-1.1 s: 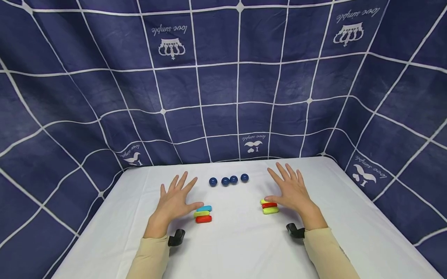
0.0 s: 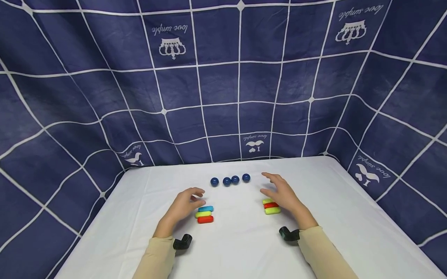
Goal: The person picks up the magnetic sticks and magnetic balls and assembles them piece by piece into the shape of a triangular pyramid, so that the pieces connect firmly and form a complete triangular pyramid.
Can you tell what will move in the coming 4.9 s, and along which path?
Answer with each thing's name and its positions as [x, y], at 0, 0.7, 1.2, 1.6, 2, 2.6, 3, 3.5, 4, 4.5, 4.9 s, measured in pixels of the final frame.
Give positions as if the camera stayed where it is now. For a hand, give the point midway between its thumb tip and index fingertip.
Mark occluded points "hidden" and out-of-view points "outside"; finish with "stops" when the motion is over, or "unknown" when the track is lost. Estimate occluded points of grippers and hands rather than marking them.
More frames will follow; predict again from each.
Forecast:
light blue magnetic stick: [206, 208] [206, 208] [205, 207] [203, 207] [203, 203] [217, 197] [227, 198] stops
dark blue magnetic ball: [246, 178] [246, 178] [246, 178] [248, 183] [247, 188] [246, 193] [242, 195] stops
left hand: [201, 200] [202, 208] [199, 208] [199, 210] [199, 206] [212, 200] [223, 200] stops
right hand: [260, 184] [248, 177] [242, 179] [245, 184] [244, 190] [241, 194] [239, 196] [237, 197] [239, 197] [258, 195] [264, 202]

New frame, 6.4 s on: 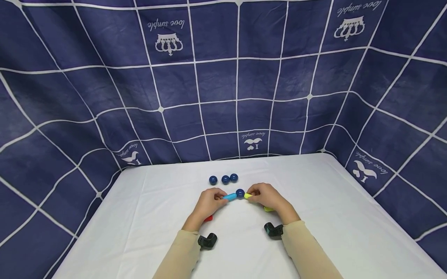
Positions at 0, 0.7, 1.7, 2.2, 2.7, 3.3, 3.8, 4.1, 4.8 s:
light blue magnetic stick: [230, 197] [232, 200] [230, 209] stops
dark blue magnetic ball: [240, 194] [237, 192] [228, 197] stops
dark blue magnetic ball: [234, 177] [234, 177] [234, 177] [234, 177] [234, 177] [234, 177] [233, 178] [235, 181] [243, 182]
yellow magnetic stick: [249, 196] [247, 193] [239, 195] stops
right hand: [246, 199] [241, 195] [237, 196] [236, 196] [238, 191] [233, 177] [230, 179] [232, 181] [240, 182]

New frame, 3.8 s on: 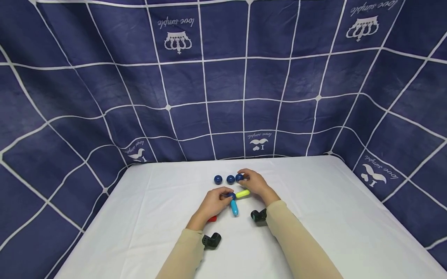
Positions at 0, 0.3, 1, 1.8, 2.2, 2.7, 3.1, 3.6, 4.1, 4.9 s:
dark blue magnetic ball: [239, 178] [240, 181] [249, 182] [252, 189] stops
dark blue magnetic ball: [230, 180] [230, 180] [230, 180] [230, 180] [230, 180] [230, 180] [230, 180] [230, 180] [231, 182] [241, 181]
right hand: [236, 179] [238, 181] [246, 183] [250, 190] [250, 190] [248, 185] [239, 179] [229, 179] [229, 182] [238, 182]

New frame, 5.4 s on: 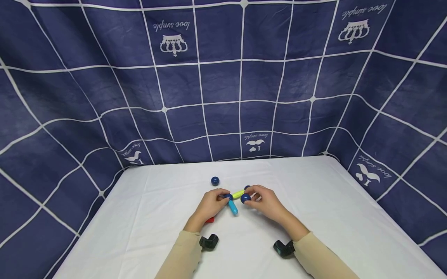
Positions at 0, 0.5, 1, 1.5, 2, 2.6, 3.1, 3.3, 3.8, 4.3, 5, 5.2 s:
dark blue magnetic ball: [245, 198] [244, 211] [240, 216] [246, 213] [250, 210] stops
red magnetic stick: [276, 205] [276, 205] [276, 205] [276, 205] [276, 205] [276, 205] [276, 205] [276, 205] [272, 206] [272, 206] [272, 198] [271, 198]
right hand: [242, 201] [241, 214] [237, 219] [243, 216] [247, 212] [250, 207] [264, 201] [267, 203] [269, 207] [270, 206] [269, 199] [268, 198]

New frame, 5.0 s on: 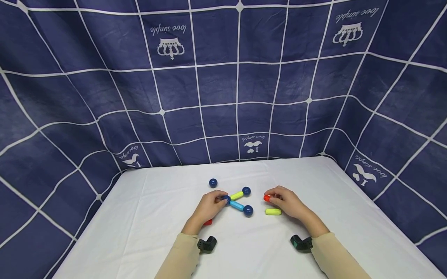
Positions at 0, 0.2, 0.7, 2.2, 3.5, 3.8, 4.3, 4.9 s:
red magnetic stick: [268, 198] [268, 198] [260, 192] [251, 200] [247, 200] stops
right hand: [266, 200] [266, 199] [256, 192] [249, 199] [247, 201] [246, 201] [249, 196] [263, 207]

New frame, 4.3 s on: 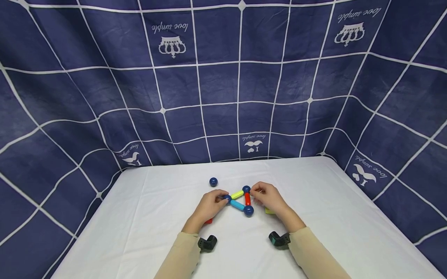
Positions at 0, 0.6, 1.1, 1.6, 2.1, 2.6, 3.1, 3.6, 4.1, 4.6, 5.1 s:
dark blue magnetic ball: [247, 189] [247, 189] [247, 189] [248, 191] [250, 197] [251, 198] [251, 198] [251, 199] stops
dark blue magnetic ball: [249, 210] [249, 210] [249, 210] [247, 213] [243, 218] [243, 219] [243, 219] [243, 219] [241, 219] [239, 220] [235, 219]
red magnetic stick: [247, 199] [247, 199] [247, 199] [248, 201] [247, 206] [248, 207] [248, 207] [248, 208] [247, 209] stops
yellow magnetic stick: [270, 212] [270, 212] [272, 211] [266, 201] [258, 192] [253, 191] [252, 190] [253, 191] stops
left hand: [226, 200] [226, 200] [226, 200] [226, 200] [226, 200] [226, 200] [226, 200] [224, 198] [218, 195] [203, 214] [200, 217]
right hand: [249, 195] [263, 206] [266, 214] [261, 202] [256, 191] [252, 189] [250, 194] [249, 198] [249, 200] stops

